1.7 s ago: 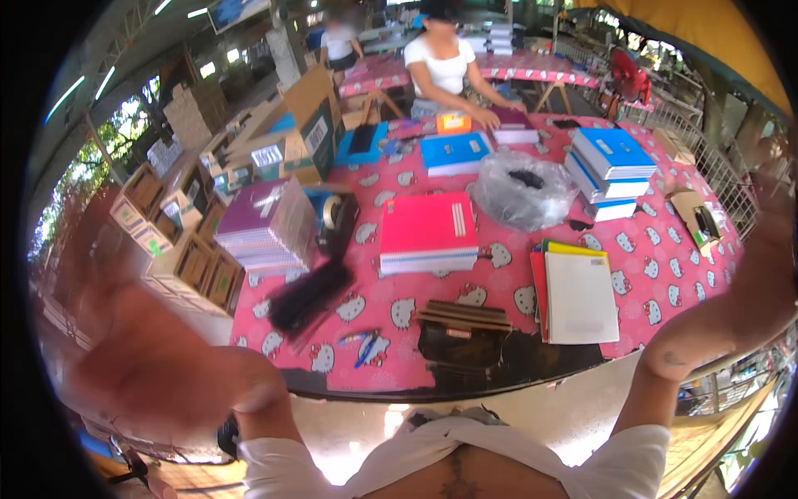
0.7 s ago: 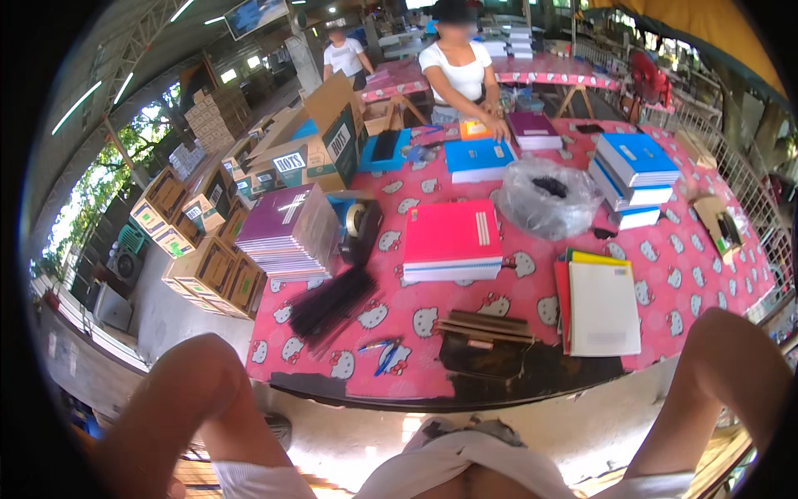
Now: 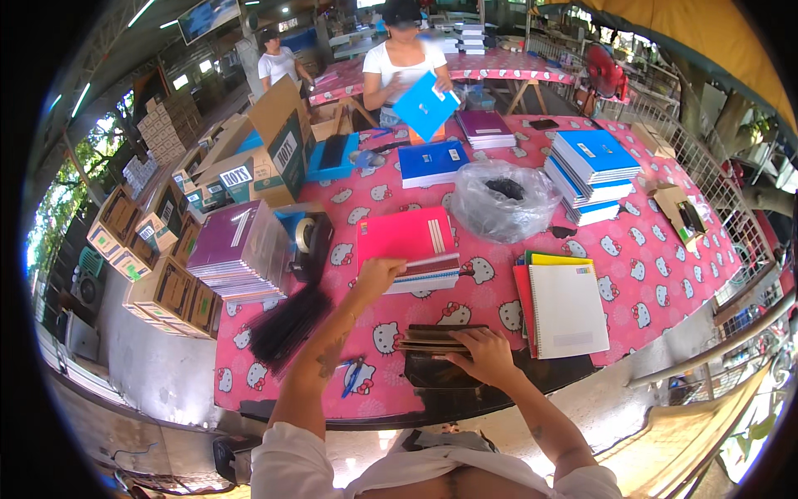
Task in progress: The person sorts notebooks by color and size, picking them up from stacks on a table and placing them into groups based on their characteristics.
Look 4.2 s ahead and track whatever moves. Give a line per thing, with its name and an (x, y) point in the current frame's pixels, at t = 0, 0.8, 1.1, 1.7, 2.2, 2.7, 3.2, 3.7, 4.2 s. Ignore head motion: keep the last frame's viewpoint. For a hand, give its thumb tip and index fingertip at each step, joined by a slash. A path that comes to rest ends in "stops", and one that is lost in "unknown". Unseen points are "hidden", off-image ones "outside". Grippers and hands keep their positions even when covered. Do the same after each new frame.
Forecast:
pink notebook: (405, 237) (477, 316) (480, 316) (440, 334) (458, 333) (446, 345) (451, 339) stops
black slotted notebook holder: (444, 354) (455, 371) stops
left hand: (402, 271)/(405, 263) (472, 307)/(472, 299) (472, 309)/(474, 299) (432, 340)/(433, 320) (324, 321)/(318, 310) (323, 321)/(320, 316) (375, 339)/(375, 329) (379, 337)/(379, 326) (381, 328)/(380, 316)
right hand: (450, 357)/(455, 331) (493, 334)/(495, 323) (492, 338)/(496, 325) (481, 348)/(491, 328) (486, 349)/(494, 330) (401, 349)/(402, 333) (404, 325)/(402, 319) (403, 326)/(398, 319) (399, 331)/(397, 323)

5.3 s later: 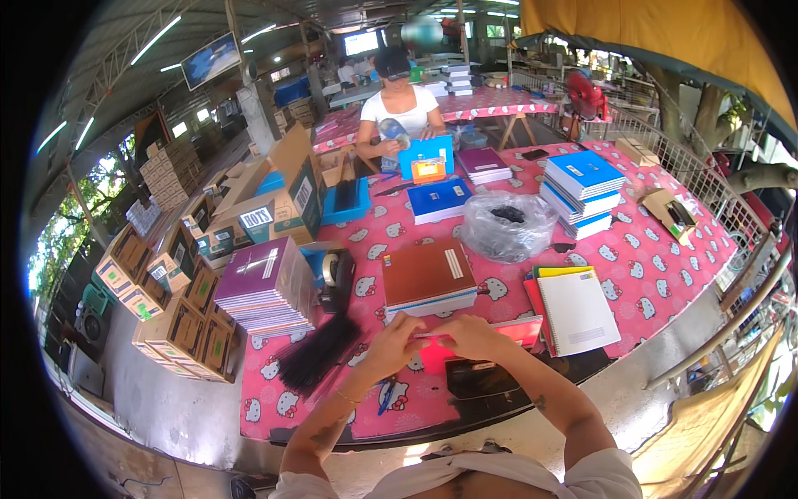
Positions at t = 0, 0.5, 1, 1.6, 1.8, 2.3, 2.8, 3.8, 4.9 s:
pink notebook: (480, 342) (480, 342) (474, 344) (478, 342) (479, 344) (468, 346) (470, 345) (477, 341) (482, 362)
black spiral coil: (393, 333) (412, 330) (423, 334) (430, 339) (444, 336) (435, 338) (445, 334) (452, 326) (489, 363)
left hand: (428, 337)/(422, 333) (435, 344)/(426, 325) (453, 365)/(427, 332) (466, 375)/(448, 340) (458, 348)/(444, 321) (478, 355)/(457, 323) (495, 375)/(477, 338) (501, 335)/(485, 301) (467, 367)/(464, 354)
right hand: (440, 342)/(436, 336) (462, 340)/(458, 333) (459, 337)/(455, 331) (483, 329)/(480, 321) (489, 335)/(489, 328) (487, 337)/(483, 329) (497, 343)/(490, 310) (505, 347)/(500, 341) (501, 396)/(507, 383)

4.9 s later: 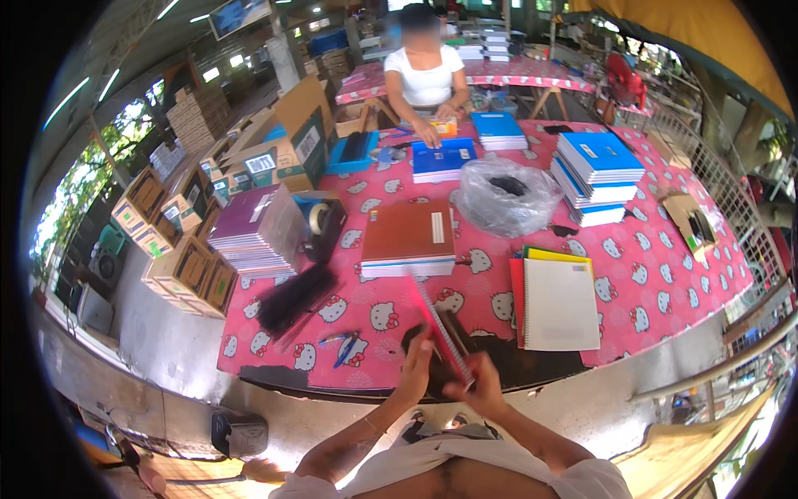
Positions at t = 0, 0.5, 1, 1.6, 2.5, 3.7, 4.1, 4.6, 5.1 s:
pink notebook: (440, 334) (449, 321) (451, 322) (463, 298) (558, 303) stops
brown notebook: (408, 232) (408, 232) (408, 232) (408, 232) (404, 217) (439, 311) (463, 312) (442, 306) (444, 309)
blue-handled pliers: (342, 344) (334, 339) (375, 325) (357, 334) stops
black spiral coil: (446, 337) (459, 310) (461, 314) hidden hidden hidden hidden hidden hidden
left hand: (422, 336)/(426, 322) (351, 340)/(349, 326) (369, 312)/(388, 313) (365, 337)/(369, 323) (402, 222)/(402, 217) (430, 312)/(431, 295) (367, 308)/(364, 297) (329, 295)/(324, 291) (369, 303)/(371, 291)
right hand: (450, 375)/(460, 362) (398, 314)/(395, 295) (406, 300)/(411, 295) (499, 306)/(506, 291) (549, 278)/(574, 253) (473, 337)/(494, 313) (477, 330)/(500, 308) (391, 305)/(389, 289) (393, 293)/(394, 288)

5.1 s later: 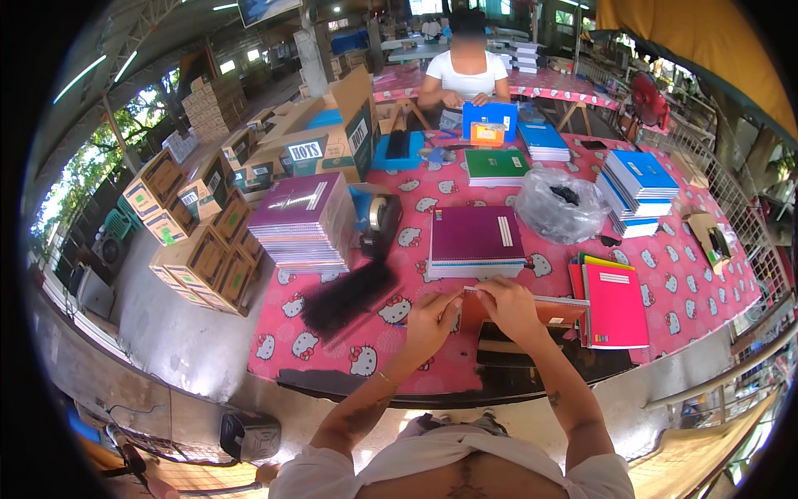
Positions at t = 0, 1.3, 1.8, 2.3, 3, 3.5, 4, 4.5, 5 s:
black spiral coil: (430, 299) (431, 284) (439, 283) (446, 285) (449, 287) (459, 286) (470, 280) (482, 285) (495, 287)
left hand: (455, 303)/(458, 291) (470, 289)/(469, 287) (471, 296)/(467, 293) (472, 292)/(470, 284) (469, 295)/(467, 280) (483, 298)/(465, 259) (491, 316)/(479, 278) (497, 303)/(477, 264) (499, 306)/(491, 275)
right hand: (482, 293)/(482, 288) (485, 292)/(482, 286) (484, 292)/(481, 284) (483, 293)/(482, 288) (503, 299)/(496, 287) (505, 298)/(497, 287) (507, 293)/(499, 283) (501, 298)/(497, 285) (534, 299)/(532, 283)

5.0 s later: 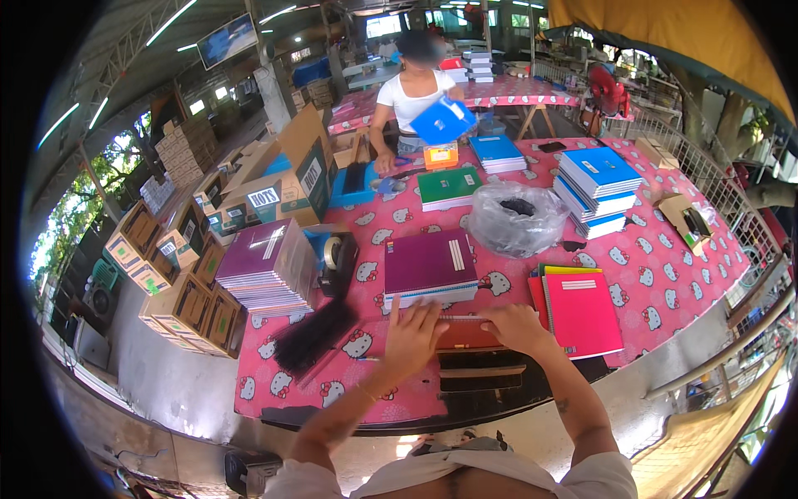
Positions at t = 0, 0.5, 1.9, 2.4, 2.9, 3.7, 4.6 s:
black spiral coil: (443, 317) (444, 319) (451, 314) (448, 314) (459, 311) (481, 317) (481, 327)
left hand: (450, 334)/(437, 305) (467, 320)/(445, 284) (488, 334)/(471, 298) (503, 326)/(492, 286) (526, 357)/(519, 313) (389, 372)/(381, 354) (393, 363)/(393, 347)
right hand: (484, 324)/(480, 309) (484, 326)/(479, 316) (501, 338)/(498, 331) (498, 345)/(494, 330) (502, 343)/(497, 334) (432, 345)/(429, 326) (470, 331)/(470, 321)

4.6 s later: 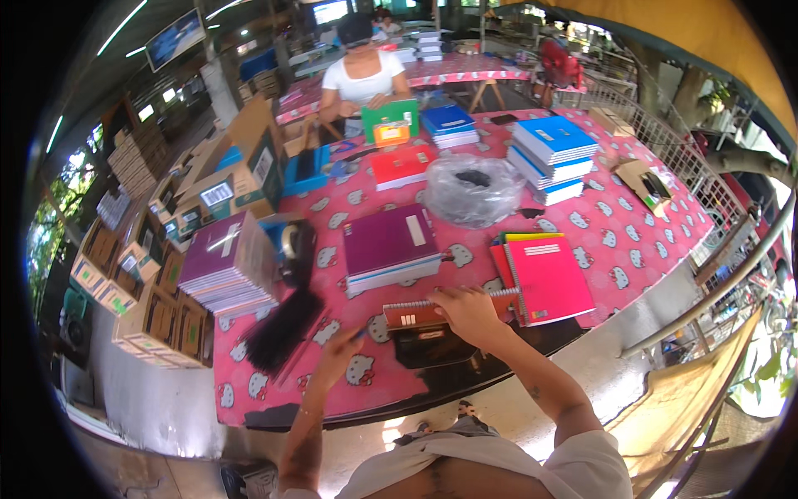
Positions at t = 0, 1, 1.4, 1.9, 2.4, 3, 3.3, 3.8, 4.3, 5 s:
brown notebook: (449, 312) (546, 278) stops
yellow-orange notebook: hidden hidden (392, 248) (393, 248) (393, 237) (455, 278) (472, 297) (435, 316) (437, 311) (439, 309)
blue-handled pliers: (357, 334) (365, 356) stops
left hand: (367, 347)/(365, 330) (396, 278)/(399, 264) (377, 217)/(379, 205) (408, 279)/(406, 266) (398, 250)/(395, 249) (398, 286)/(397, 265) (411, 304)/(413, 289) (340, 316)/(335, 309) (363, 321)/(358, 303) (362, 312)/(359, 303)
right hand: (441, 304)/(439, 294) (448, 268)/(441, 248) (436, 254)/(436, 234) (436, 237)/(436, 243) (445, 255)/(443, 257) (498, 283)/(493, 272) (507, 299)/(502, 290) (469, 321)/(492, 290) (382, 303)/(375, 296) (377, 310)/(375, 305)

